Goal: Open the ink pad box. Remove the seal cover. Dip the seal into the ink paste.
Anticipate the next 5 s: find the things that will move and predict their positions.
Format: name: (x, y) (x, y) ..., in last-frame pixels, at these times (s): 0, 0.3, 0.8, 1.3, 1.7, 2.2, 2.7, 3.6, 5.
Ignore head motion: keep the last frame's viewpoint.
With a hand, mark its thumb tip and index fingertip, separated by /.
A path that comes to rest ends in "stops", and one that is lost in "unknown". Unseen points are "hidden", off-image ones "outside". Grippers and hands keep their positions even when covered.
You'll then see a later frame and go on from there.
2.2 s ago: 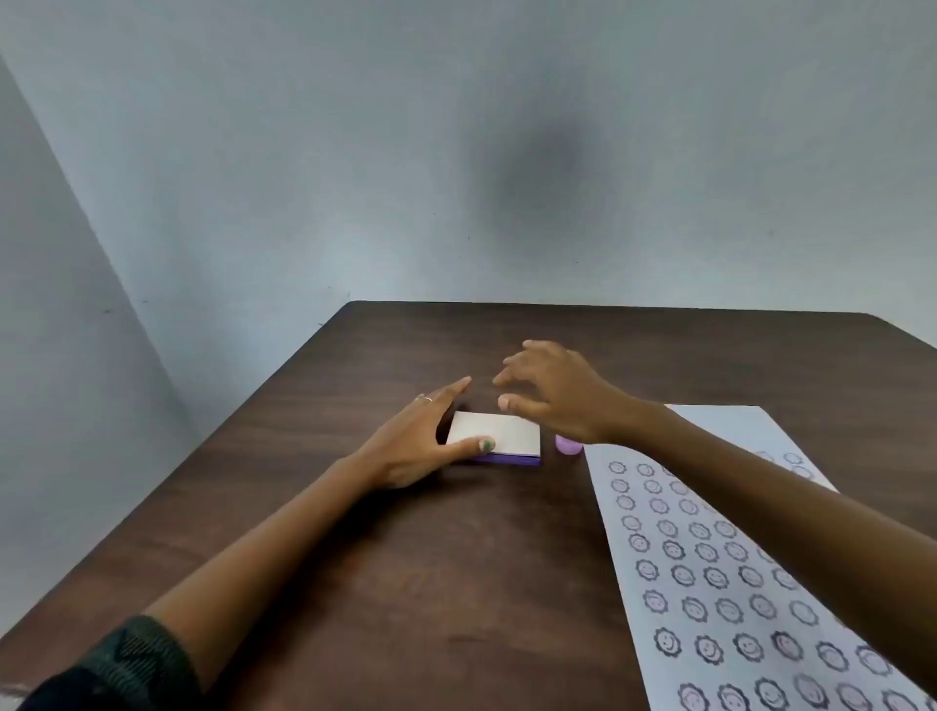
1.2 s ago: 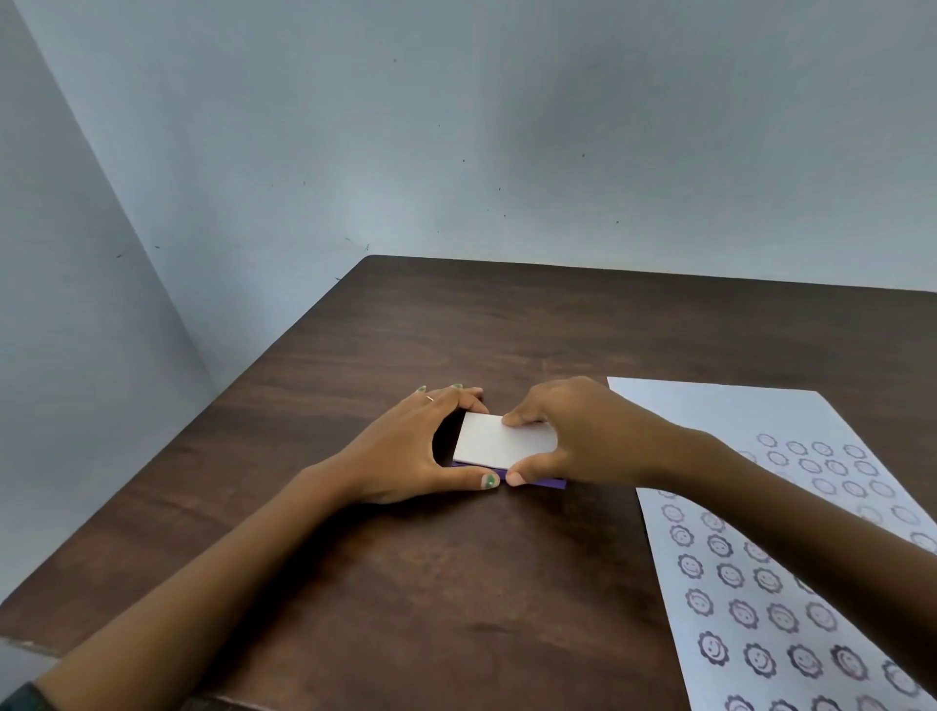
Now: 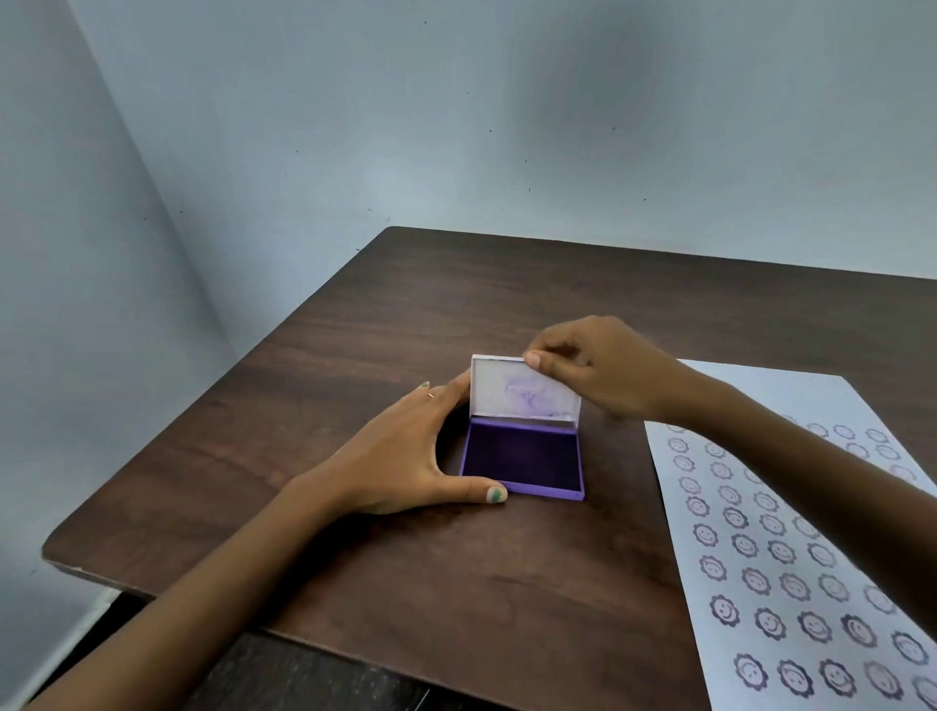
purple ink pad box with white lid: (523, 441) (523, 443) (525, 447) (526, 445) (527, 445) (541, 454) (541, 454) (541, 454) (529, 454)
small pink seal stamp: (630, 386) (630, 386) (630, 386) (630, 386) (625, 383) (648, 402) (696, 343) (699, 337) (503, 434)
round pink seal cover with yellow smiley: (624, 402) (624, 402) (624, 402) (624, 402) (623, 404) (620, 407) (665, 343) (632, 382) hidden
left hand: (513, 489)/(504, 360) (510, 489)/(484, 341) (506, 499)/(493, 421) (506, 497)/(497, 414) (508, 496)/(500, 398) (584, 430)/(581, 359) (672, 358)/(666, 327) (642, 383)/(649, 364) (500, 489)/(505, 401)
right hand: (524, 353)/(523, 366) (522, 349)/(525, 354) (528, 364)/(534, 369) (590, 337)/(595, 341) (592, 404)/(594, 392) (647, 414)/(619, 388) (700, 338)/(669, 340) (710, 343)/(691, 322) (495, 436)/(485, 407)

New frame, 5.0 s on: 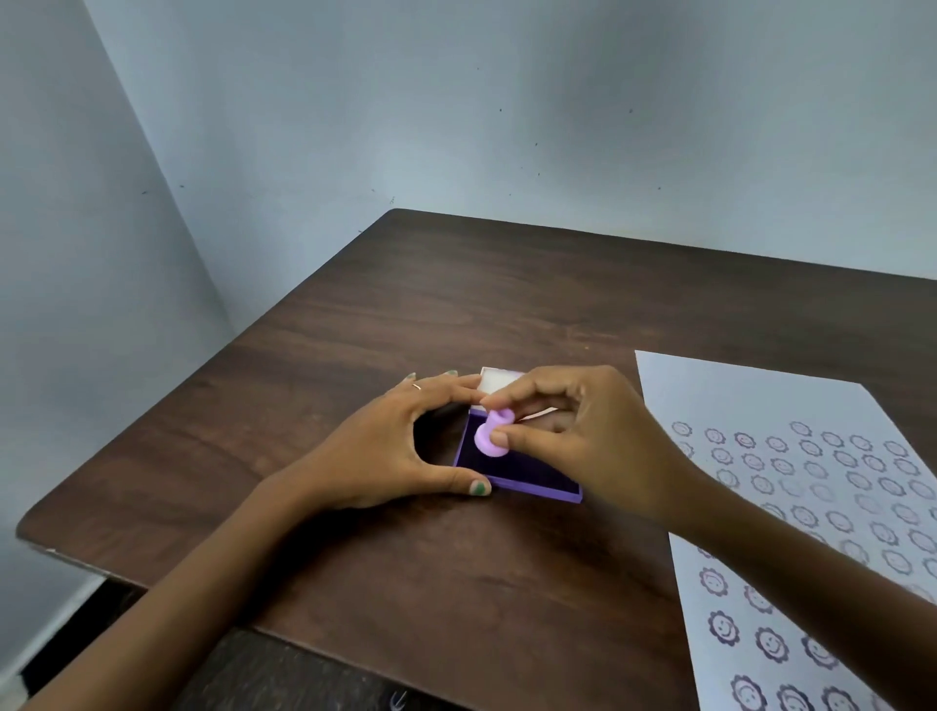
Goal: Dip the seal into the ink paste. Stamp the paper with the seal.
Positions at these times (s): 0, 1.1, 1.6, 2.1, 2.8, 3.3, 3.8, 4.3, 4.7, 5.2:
purple ink pad box with white lid: (524, 452) (515, 462) (517, 435) (516, 437) (520, 435) (523, 436) (527, 442) (546, 436) stops
small pink seal stamp: (495, 432) (482, 443) (473, 453) (478, 448) (480, 446) (480, 447) (583, 387) (801, 331) (833, 371) (787, 405)
left hand: (491, 487)/(501, 395) (492, 485)/(500, 400) (493, 487)/(499, 402) (490, 488)/(499, 403) (489, 486)/(498, 401) (490, 487)/(499, 402) (504, 486)/(506, 384) (721, 425)/(697, 353) (798, 473)/(758, 369) (785, 485)/(738, 389)
right hand: (488, 432)/(479, 402) (484, 449)/(470, 421) (482, 456)/(465, 453) (483, 445)/(470, 428) (483, 443)/(473, 424) (484, 441)/(475, 422) (602, 384)/(582, 364) (847, 335)/(807, 311) (852, 370)/(842, 343) (788, 407)/(781, 372)

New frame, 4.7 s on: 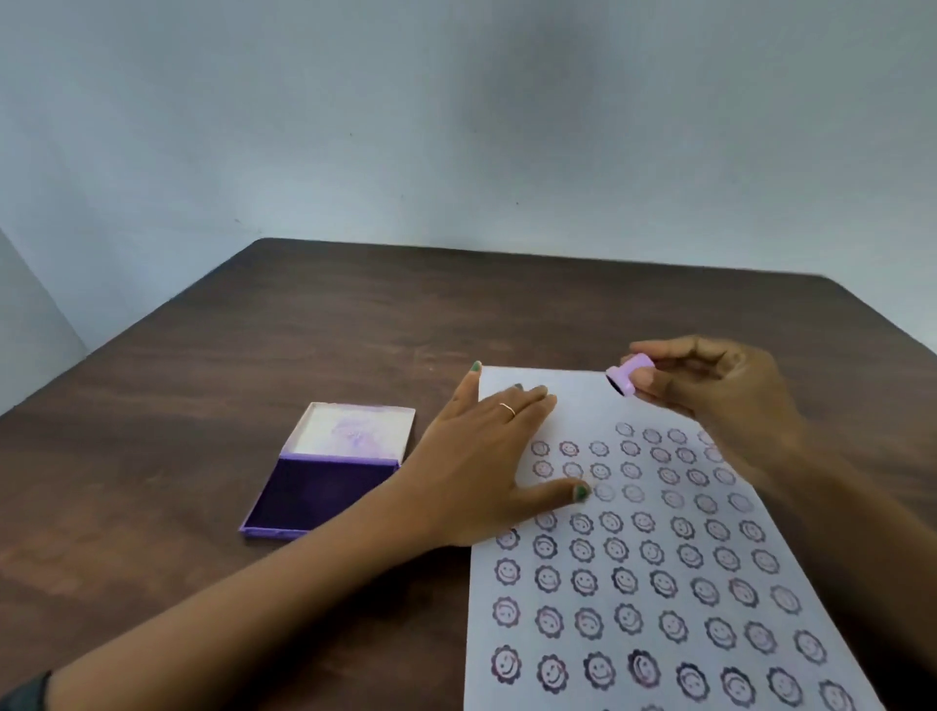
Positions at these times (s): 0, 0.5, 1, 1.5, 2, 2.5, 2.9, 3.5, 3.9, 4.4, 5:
small pink seal stamp: (630, 375) (602, 412) (601, 420) (599, 422) (599, 424) (600, 425) (600, 424) (667, 367) (669, 365) (666, 365) (625, 380)
round pink seal cover with yellow smiley: (450, 429) (450, 429) (450, 429) (450, 429) (450, 429) (450, 429) (450, 429) (450, 429) (450, 429) (450, 429) (519, 394)
left hand: (594, 484)/(570, 380) (585, 497)/(560, 401) (584, 498)/(562, 404) (584, 501)/(560, 406) (587, 502)/(563, 407) (585, 506)/(560, 409) (581, 506)/(561, 410) (582, 506)/(562, 407) (544, 447)/(532, 377) (473, 438)/(481, 405) (527, 406)/(522, 388)
right hand: (640, 374)/(636, 347) (603, 414)/(594, 380) (604, 415)/(591, 385) (594, 428)/(587, 396) (594, 431)/(585, 400) (593, 432)/(584, 397) (596, 429)/(587, 396) (671, 363)/(672, 341) (677, 363)/(677, 340) (675, 364)/(673, 339) (639, 375)/(634, 353)

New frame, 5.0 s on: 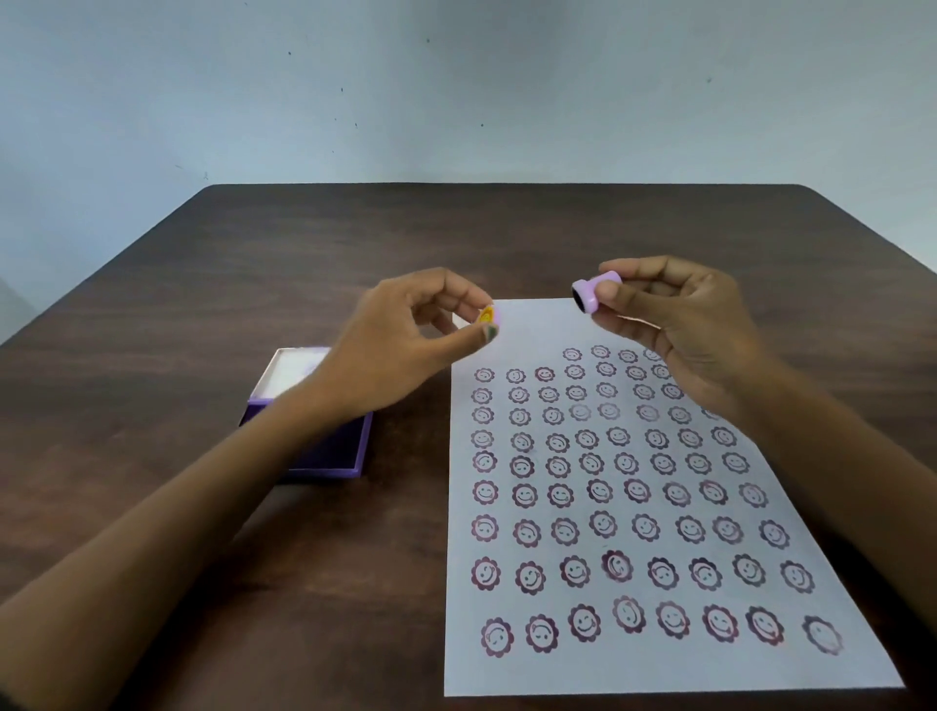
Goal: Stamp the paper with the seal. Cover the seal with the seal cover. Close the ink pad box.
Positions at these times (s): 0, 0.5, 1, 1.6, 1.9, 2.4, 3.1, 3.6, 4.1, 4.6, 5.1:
purple ink pad box with white lid: (300, 419) (300, 419) (300, 419) (300, 419) (300, 419) (298, 423) (315, 422) (293, 414) (288, 421) (306, 411) (355, 326)
small pink seal stamp: (594, 292) (546, 315) (543, 320) (545, 315) (489, 323) (445, 330) stops
round pink seal cover with yellow smiley: (488, 317) (516, 317) (519, 326) (543, 325) (499, 339) (415, 323) stops
left hand: (496, 327)/(490, 311) (510, 324)/(510, 301) (516, 334)/(509, 309) (466, 295)/(464, 256) (354, 329)/(357, 275) (282, 469)/(287, 330) (293, 480)/(286, 331) (300, 469)/(294, 346) (289, 460)/(302, 368) (318, 430)/(333, 350) (339, 337)/(356, 288)
right hand: (609, 286)/(604, 265) (554, 323)/(552, 292) (548, 328)/(550, 297) (548, 316)/(557, 292) (497, 321)/(497, 297) (448, 290)/(452, 254) (341, 343)/(344, 345) (298, 335)/(306, 338) (299, 434)/(293, 426) (320, 437)/(320, 433) (412, 319)/(408, 304)

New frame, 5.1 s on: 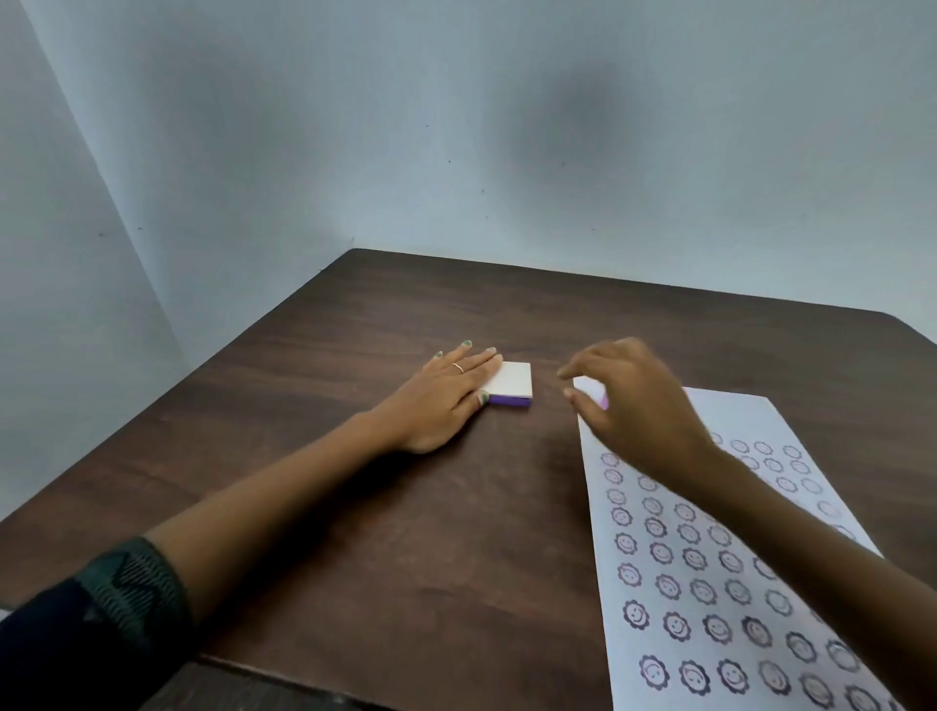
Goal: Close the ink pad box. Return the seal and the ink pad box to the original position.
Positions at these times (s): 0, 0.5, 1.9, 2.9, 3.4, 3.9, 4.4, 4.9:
small pink seal stamp: (605, 399) (599, 380) (547, 372) stops
left hand: (485, 390)/(500, 351) (481, 391)/(502, 351) (514, 416)/(511, 356) (521, 411)/(521, 350) (516, 415)/(511, 353) (514, 404)/(506, 347) (517, 402)/(509, 351) (523, 384)/(513, 341)
right hand: (565, 385)/(559, 371) (582, 385)/(584, 369) (579, 401)/(594, 360) (590, 391)/(600, 354) (589, 400)/(603, 371) (592, 400)/(604, 371) (586, 406)/(602, 368) (583, 393)/(601, 359)

